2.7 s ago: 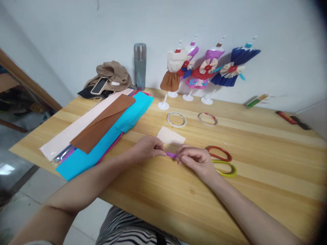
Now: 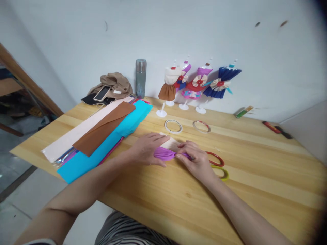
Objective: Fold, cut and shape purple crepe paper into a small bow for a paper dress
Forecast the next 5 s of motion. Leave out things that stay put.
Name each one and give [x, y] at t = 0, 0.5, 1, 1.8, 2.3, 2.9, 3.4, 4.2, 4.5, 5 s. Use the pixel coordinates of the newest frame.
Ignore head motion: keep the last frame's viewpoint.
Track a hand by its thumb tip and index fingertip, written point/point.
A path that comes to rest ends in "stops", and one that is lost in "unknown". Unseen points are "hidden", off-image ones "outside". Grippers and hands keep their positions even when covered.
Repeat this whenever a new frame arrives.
pleated purple crepe paper: [169, 154] [169, 152] [171, 149] [172, 147] [171, 150] [171, 146] [170, 145] [171, 129] [182, 145] [189, 151]
right hand: [175, 154]/[177, 157] [172, 153]/[173, 155] [171, 148]/[172, 151] [174, 153]/[172, 139] [174, 150]/[173, 154] [177, 146]/[175, 148] [182, 145]/[178, 146] [186, 150]/[189, 152] [170, 153]/[169, 140] [170, 155]/[172, 152]

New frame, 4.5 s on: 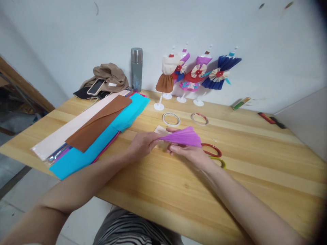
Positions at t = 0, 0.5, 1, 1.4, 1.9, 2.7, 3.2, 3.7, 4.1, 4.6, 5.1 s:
pleated purple crepe paper: [180, 137] [188, 143] [185, 145] [177, 140] [171, 146] [166, 142] [167, 144] [166, 151] [167, 150] [168, 145] [172, 144]
left hand: [160, 141]/[161, 143] [165, 147]/[165, 150] [168, 148]/[169, 147] [161, 141]/[161, 143] [162, 146]/[161, 148] [163, 147]/[164, 136] [161, 144]/[159, 145] [159, 149]/[156, 151] [156, 147]/[155, 150] [168, 155]/[170, 140] [159, 138]/[159, 141]
right hand: [169, 146]/[167, 132] [169, 148]/[170, 144] [168, 149]/[169, 142] [186, 144]/[187, 116] [174, 146]/[174, 151] [174, 143]/[171, 147] [174, 146]/[171, 149] [176, 151]/[177, 156] [181, 153]/[181, 156] [175, 145]/[172, 148] [178, 145]/[175, 136]

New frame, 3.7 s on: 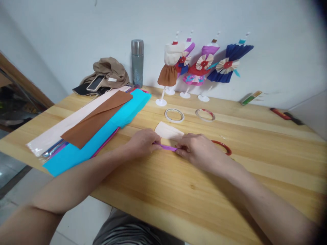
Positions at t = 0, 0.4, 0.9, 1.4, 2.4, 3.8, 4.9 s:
pleated purple crepe paper: [169, 148] [170, 147] [171, 141] [175, 139] [177, 141] [177, 141] [176, 144]
left hand: [160, 146]/[157, 148] [157, 144]/[156, 147] [170, 152]/[172, 135] [160, 133]/[160, 137] [162, 134]/[166, 135] [158, 137]/[169, 135] [165, 142]/[163, 146]
right hand: [179, 148]/[180, 154] [185, 150]/[184, 153] [178, 140]/[175, 144] [182, 139]/[178, 130] [185, 138]/[188, 139] [180, 137]/[184, 138] [169, 146]/[168, 140]

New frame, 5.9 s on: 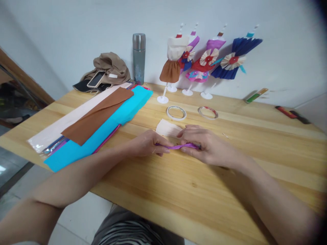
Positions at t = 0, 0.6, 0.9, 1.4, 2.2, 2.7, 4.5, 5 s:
pleated purple crepe paper: [178, 146] [177, 144] [176, 138] [170, 121] [171, 121] [171, 121] [170, 128] [170, 128]
turquoise crepe paper sheet: [103, 128] [103, 128] [103, 128] [103, 128] [103, 128] [103, 128] [117, 117] [100, 128]
pleated cream crepe paper: [169, 129] [169, 129] [169, 129] [169, 129] [172, 132] [171, 134] [163, 136] [163, 136]
left hand: [170, 152]/[170, 155] [166, 147]/[169, 149] [163, 140]/[161, 144] [154, 121]/[155, 119] [159, 132]/[164, 128] [160, 140]/[157, 140] [119, 125]/[117, 122] [114, 113]/[112, 120]
right hand: [180, 145]/[187, 153] [184, 144]/[189, 151] [185, 140]/[186, 143] [188, 127]/[190, 131] [186, 129]/[186, 132] [187, 129]/[185, 131] [188, 132]/[191, 137] [216, 163]/[205, 156]

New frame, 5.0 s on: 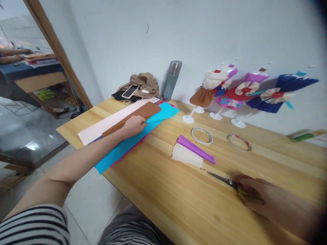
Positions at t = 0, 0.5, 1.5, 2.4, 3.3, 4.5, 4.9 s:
turquoise crepe paper sheet: [137, 137] [134, 136] [135, 137] [119, 113] [180, 181] [181, 186] [189, 187]
scissors with red and yellow handles: [238, 186] [238, 186] [238, 186] [238, 186] [238, 186] [240, 185] [242, 192]
brown crepe paper sheet: [139, 114] [139, 114] [146, 111] [152, 123] stops
left hand: [145, 124]/[142, 130] [150, 125]/[147, 129] [143, 126]/[145, 121] [139, 96]/[138, 96] [163, 154]/[153, 154] [179, 180]/[172, 179] [180, 197]/[174, 190]
right hand: [246, 201]/[232, 189] [242, 192]/[234, 185] [243, 189]/[234, 185] [248, 189]/[237, 182] [265, 197]/[254, 170] [257, 192]/[245, 184] [254, 199]/[239, 182]

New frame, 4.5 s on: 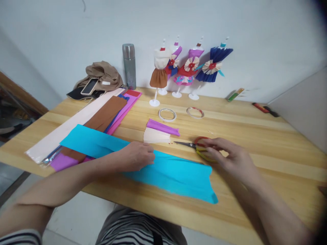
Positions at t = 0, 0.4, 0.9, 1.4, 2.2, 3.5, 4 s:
turquoise crepe paper sheet: [153, 167] [160, 165] [154, 161] [150, 163] [140, 169] [88, 125] [81, 132]
left hand: [151, 162]/[145, 164] [154, 176]/[148, 172] [146, 162]/[145, 166] [140, 166]/[137, 170] [135, 158]/[133, 155] [104, 108]/[99, 107] [145, 126]/[152, 119]
right hand: [206, 148]/[199, 145] [208, 154]/[198, 145] stops

